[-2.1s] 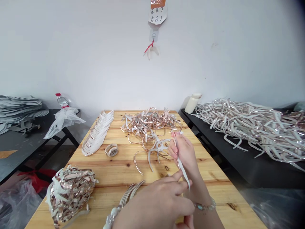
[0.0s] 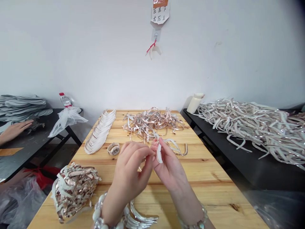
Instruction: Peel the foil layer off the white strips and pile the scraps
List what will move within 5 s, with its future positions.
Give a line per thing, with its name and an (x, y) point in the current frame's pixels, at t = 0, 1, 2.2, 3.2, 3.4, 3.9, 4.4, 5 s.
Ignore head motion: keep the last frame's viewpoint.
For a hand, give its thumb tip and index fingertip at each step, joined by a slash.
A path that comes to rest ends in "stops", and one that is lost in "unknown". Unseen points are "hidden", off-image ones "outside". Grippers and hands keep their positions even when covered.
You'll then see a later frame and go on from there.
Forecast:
white foil-backed strip: (159, 153) (172, 151) (142, 194) hidden hidden hidden hidden hidden
bundle of curved white strips: (136, 216) (136, 216) (136, 216) (125, 213) (127, 213) (127, 216) (156, 211) (133, 211)
left hand: (149, 155)/(154, 155) (69, 159)/(71, 155) (62, 182)/(62, 164) (121, 204)/(124, 198) (123, 204)/(125, 194) (112, 205)/(117, 196) (147, 197)/(147, 188) outside/(131, 192)
right hand: (157, 137)/(158, 140) (171, 134)/(170, 135) (144, 206)/(143, 211) (133, 212)/(133, 214) (134, 213)/(134, 214) (138, 208)/(135, 213) (165, 200)/(161, 200) (138, 213)/(136, 212)

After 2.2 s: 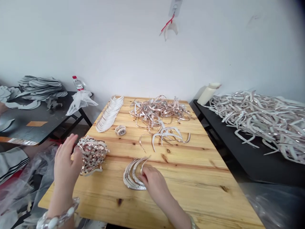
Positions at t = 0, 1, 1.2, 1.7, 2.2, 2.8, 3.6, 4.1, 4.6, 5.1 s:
bundle of curved white strips: (130, 176) (128, 175) (130, 175) (129, 176) (153, 177) (135, 175) (136, 169) stops
white foil-backed strip: hidden hidden hidden hidden hidden hidden (141, 130) (167, 115) (171, 125) (172, 124)
left hand: (81, 147)/(80, 134) (125, 171)/(127, 167) (127, 171)/(129, 166) (118, 170)/(122, 165) (147, 169)/(147, 164) (134, 190)/(133, 165) (144, 172)/(145, 166) (161, 130)/(156, 142) (162, 136)/(158, 146) (163, 141)/(166, 148)
right hand: (143, 175)/(142, 179) (134, 178)/(134, 180) (135, 179)/(135, 180) (139, 175)/(135, 179) (161, 173)/(158, 174) (138, 179)/(137, 178) (143, 136)/(143, 139) (163, 130)/(158, 135) (164, 127)/(162, 143) (167, 126)/(167, 142)

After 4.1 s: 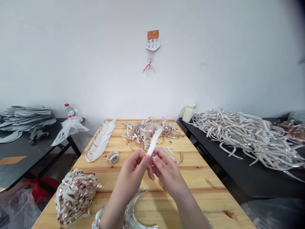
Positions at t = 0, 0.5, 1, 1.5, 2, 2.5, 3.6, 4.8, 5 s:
white foil-backed strip: (154, 140) (159, 149) (161, 148) (155, 147) (158, 146) (157, 141) (166, 159) (170, 154) (176, 160)
left hand: (151, 155)/(148, 168) (153, 161)/(150, 173) (155, 166)/(158, 174) (149, 166)/(150, 175) (155, 162)/(158, 175) (152, 159)/(150, 172) (170, 192)/(165, 198) (191, 228)/outside (183, 223)/outside
right hand: (153, 155)/(149, 160) (153, 151)/(155, 169) (156, 150)/(158, 167) (152, 153)/(152, 171) (156, 151)/(157, 169) (152, 153)/(156, 167) (162, 144)/(168, 157) (167, 141)/(168, 149) (175, 141)/(178, 147)

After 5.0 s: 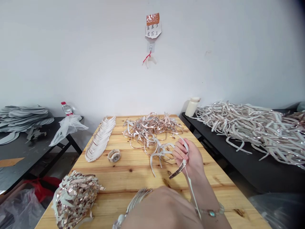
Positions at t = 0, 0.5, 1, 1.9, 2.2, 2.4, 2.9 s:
white foil-backed strip: (184, 159) (190, 148) (180, 152) (182, 160) (188, 163) (191, 156) (224, 153)
left hand: outside (160, 157)/(160, 159) (166, 157)/(170, 171) (191, 206)/(186, 211) (202, 228)/outside (182, 205)/(171, 213) (131, 168)/(128, 187)
right hand: (182, 138)/(185, 144) (193, 135)/(187, 148) (187, 144)/(168, 148) (178, 134)/(181, 145) (181, 134)/(184, 144) (189, 133)/(192, 144) (231, 141)/(235, 147)

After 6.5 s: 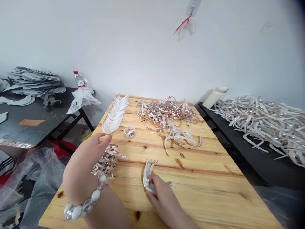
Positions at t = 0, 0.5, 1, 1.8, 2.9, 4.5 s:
bundle of curved white strips: (147, 177) (123, 130) (96, 138) (99, 134) (100, 134) hidden
left hand: (112, 136)/(108, 138) (100, 136)/(103, 145) (102, 140)/(104, 147) (105, 140)/(107, 151) (110, 140)/(110, 149) unknown
right hand: (151, 191)/(147, 183) (125, 139)/(129, 132) (99, 144)/(97, 140) (104, 143)/(101, 139) (99, 133)/(103, 128) (197, 133)/(188, 134)

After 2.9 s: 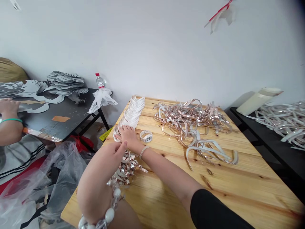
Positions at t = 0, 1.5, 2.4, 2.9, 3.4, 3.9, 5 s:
white foil-backed strip: hidden (214, 143) (201, 169) (201, 162) (193, 171) (200, 168) (185, 168)
right hand: (115, 134)/(119, 129) (238, 149)/(223, 148) (197, 167)/(195, 171) (197, 173)/(198, 188) (193, 182)/(191, 204) (197, 178)/(195, 198) (192, 180)/(187, 186)

